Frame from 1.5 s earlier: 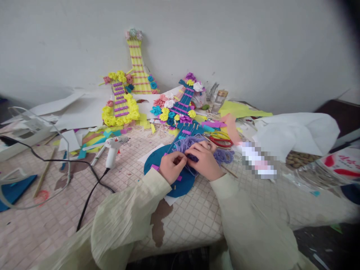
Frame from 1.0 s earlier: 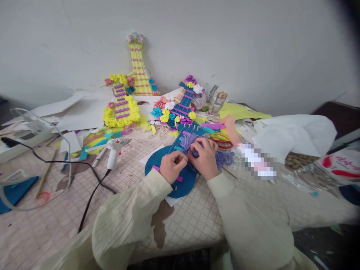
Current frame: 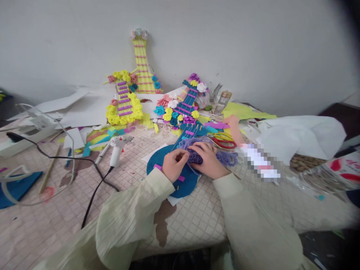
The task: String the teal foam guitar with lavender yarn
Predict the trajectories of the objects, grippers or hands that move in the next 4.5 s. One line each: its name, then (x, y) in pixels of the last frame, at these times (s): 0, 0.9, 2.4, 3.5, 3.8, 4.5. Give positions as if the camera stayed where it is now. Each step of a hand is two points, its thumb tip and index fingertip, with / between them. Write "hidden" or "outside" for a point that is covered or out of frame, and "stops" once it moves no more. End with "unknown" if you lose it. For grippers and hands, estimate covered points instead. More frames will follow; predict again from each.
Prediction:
lavender yarn bundle: (196, 151) (201, 156) (196, 153) (198, 156) stops
right hand: (193, 161)/(189, 149) (205, 152)/(201, 146) (203, 150)/(201, 149) (203, 156)/(202, 156) (205, 175)/(202, 176) (199, 160)/(196, 160)

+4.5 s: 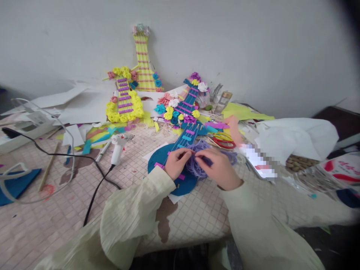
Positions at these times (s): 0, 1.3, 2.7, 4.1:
lavender yarn bundle: (201, 157) (182, 135) (186, 142) (193, 137)
left hand: (192, 153)/(195, 155) (186, 147)/(184, 143) (186, 146)/(184, 147) (188, 149)/(191, 149)
right hand: (201, 160)/(198, 159) (189, 149)/(181, 141) (189, 150)/(188, 141) (242, 132)/(242, 127)

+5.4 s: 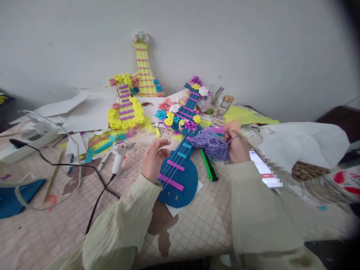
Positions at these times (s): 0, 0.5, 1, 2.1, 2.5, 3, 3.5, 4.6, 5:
lavender yarn bundle: (212, 143) (236, 144) hidden (231, 170) stops
left hand: (160, 143)/(167, 142) (172, 149)/(175, 148) (172, 152)/(178, 149) (155, 204)/(163, 194) (158, 204)/(167, 194) (158, 204)/(167, 194) (158, 205)/(167, 194) (172, 160)/(173, 158) (195, 138)/(194, 134)
right hand: (229, 129)/(225, 131) (275, 131)/(276, 130) unknown

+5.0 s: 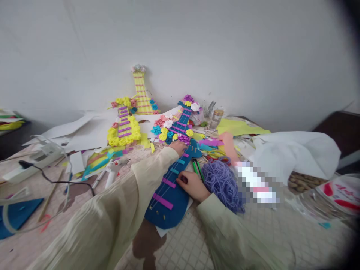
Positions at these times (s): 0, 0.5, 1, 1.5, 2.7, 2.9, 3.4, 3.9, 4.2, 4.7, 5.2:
left hand: (187, 152)/(187, 148) (185, 152)/(188, 150) (186, 153)/(189, 151) (187, 154)/(190, 152) (188, 154)/(190, 152) (188, 154)/(190, 152) (188, 154)/(191, 149) (173, 160)/(178, 160) (147, 224)/(157, 213) (159, 230)/(164, 210) (161, 229)/(164, 205)
right hand: (177, 180)/(178, 182) (177, 180)/(178, 182) (178, 179)/(179, 180) (184, 169)/(184, 171) stops

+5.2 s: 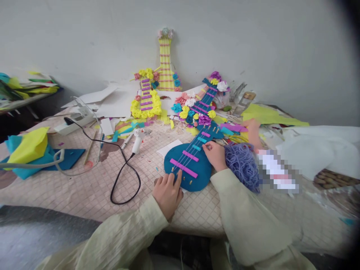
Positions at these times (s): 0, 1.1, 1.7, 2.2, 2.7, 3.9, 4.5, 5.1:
teal foam guitar with pink strips: (191, 157) (191, 157) (191, 157) (191, 157) (191, 157) (178, 153) (172, 159) (172, 162)
left hand: (179, 188)/(182, 171) (174, 186)/(178, 177) (173, 182)/(177, 173) (172, 185)/(177, 177) (160, 185)/(159, 174) (162, 176)/(154, 164) (153, 181)/(147, 170) (149, 185)/(146, 172)
right hand: (204, 145)/(204, 148) (203, 146)/(204, 148) (203, 146)/(203, 149) (203, 146)/(203, 149) (203, 145)/(204, 148) (202, 137)/(207, 142) (210, 134)/(213, 138) (214, 130)/(215, 133)

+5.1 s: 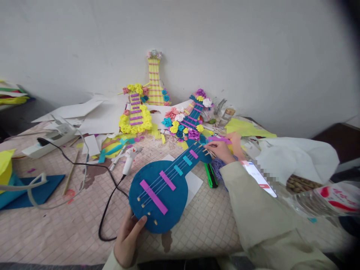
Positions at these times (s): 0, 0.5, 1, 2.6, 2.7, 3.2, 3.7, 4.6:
teal foam guitar with pink strips: (167, 181) (166, 181) (166, 183) hidden (173, 175) (176, 170) (176, 170) (172, 174)
right hand: (205, 146)/(205, 148) (205, 149)/(205, 151) (205, 154)/(201, 157) (185, 182)/(183, 178) (185, 187)/(181, 177) (182, 199)/(179, 187) (181, 204)/(180, 192) (183, 204)/(177, 189)

